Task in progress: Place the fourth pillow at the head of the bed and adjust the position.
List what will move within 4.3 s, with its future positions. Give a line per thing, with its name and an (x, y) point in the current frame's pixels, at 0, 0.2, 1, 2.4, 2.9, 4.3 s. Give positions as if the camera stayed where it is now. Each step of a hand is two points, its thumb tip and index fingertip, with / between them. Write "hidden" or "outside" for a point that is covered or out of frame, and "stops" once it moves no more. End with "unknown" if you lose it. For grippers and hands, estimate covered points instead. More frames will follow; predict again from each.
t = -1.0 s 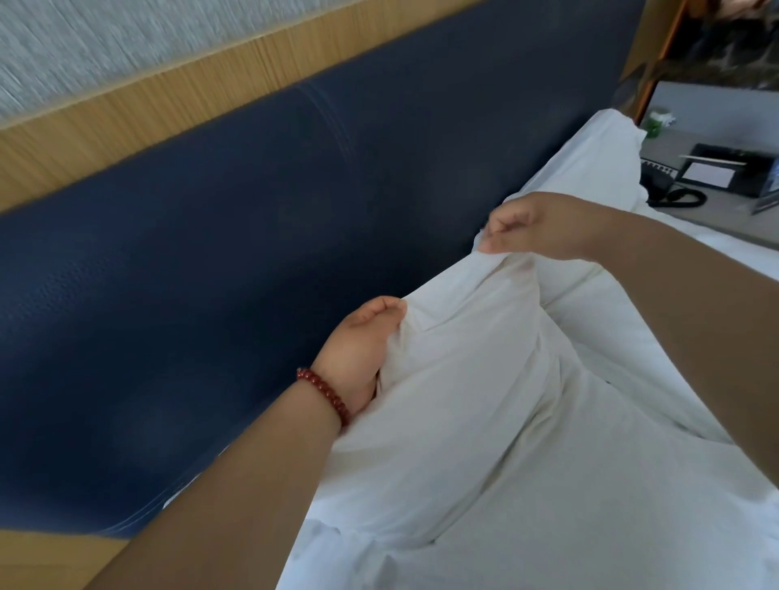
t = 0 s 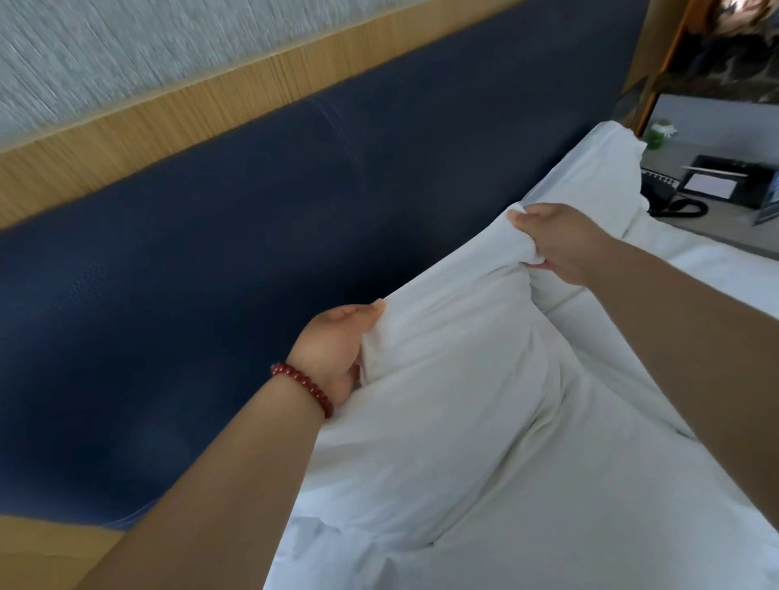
white pillow: (432, 383) (426, 394) (406, 389) (414, 399) (412, 391) (374, 427)
left hand: (386, 303)/(397, 318) (386, 307)/(376, 335) (362, 337)/(359, 311) (356, 421)/(314, 401) (365, 391)/(326, 392) outside
right hand: (510, 211)/(503, 224) (491, 228)/(510, 240) (429, 272)/(441, 286) (424, 297)/(427, 304) (423, 288)/(434, 293) (277, 502)/(300, 441)

